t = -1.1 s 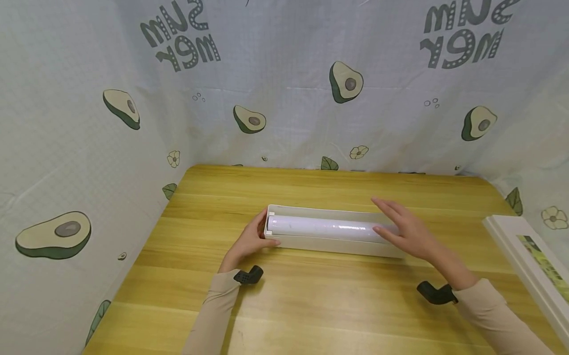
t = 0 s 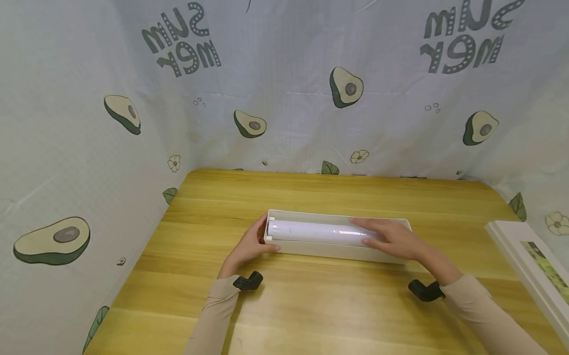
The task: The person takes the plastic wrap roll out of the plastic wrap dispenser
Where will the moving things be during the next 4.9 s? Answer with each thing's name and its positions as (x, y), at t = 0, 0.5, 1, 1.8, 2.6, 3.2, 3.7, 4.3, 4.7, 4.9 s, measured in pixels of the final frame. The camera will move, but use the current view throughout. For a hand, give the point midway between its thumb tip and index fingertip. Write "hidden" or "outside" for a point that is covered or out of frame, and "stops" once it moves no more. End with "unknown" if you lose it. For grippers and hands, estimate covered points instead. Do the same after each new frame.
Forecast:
white plastic wrap roll: (334, 234) (334, 234) (334, 234) (335, 231) (342, 227) (353, 229) (360, 229) (369, 230) (371, 228) (375, 227)
right hand: (368, 232) (364, 236) (364, 237) (368, 233) (380, 233) (390, 236) (398, 238) (407, 240) (410, 239) (414, 239)

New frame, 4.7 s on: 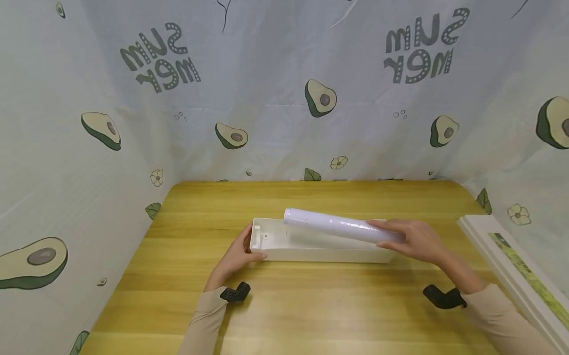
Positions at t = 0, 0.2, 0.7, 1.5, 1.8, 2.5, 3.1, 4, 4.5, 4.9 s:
white plastic wrap roll: (349, 228) (353, 227) (360, 225) (371, 225) (376, 225) (384, 225) (390, 225) (404, 228) (412, 229) (416, 230)
right hand: (386, 236) (389, 235) (398, 235) (409, 236) (414, 237) (422, 237) (428, 240) (440, 243) (447, 244) (453, 245)

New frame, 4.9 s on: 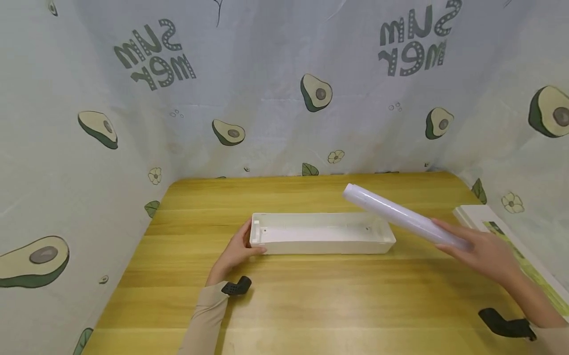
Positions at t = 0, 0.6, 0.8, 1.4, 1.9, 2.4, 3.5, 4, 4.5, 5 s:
white plastic wrap roll: (412, 221) (417, 222) (421, 223) (428, 227) (433, 229) (436, 230) (445, 237) (446, 239) (452, 239) (459, 239)
right hand: (447, 235) (452, 234) (456, 236) (464, 240) (469, 242) (473, 245) (486, 254) (485, 257) (492, 258) (501, 258)

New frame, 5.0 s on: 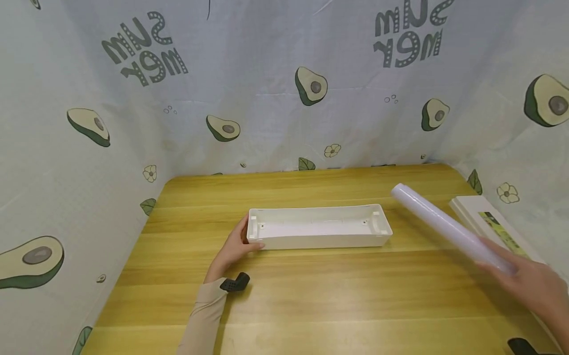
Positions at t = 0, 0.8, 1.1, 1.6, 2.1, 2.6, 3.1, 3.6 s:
white plastic wrap roll: (454, 231) (464, 230) (466, 230) (469, 232) (467, 234) (463, 238) stops
right hand: (496, 249) (507, 249) (509, 252) (512, 254) (507, 255) (503, 257) (500, 260) (499, 260)

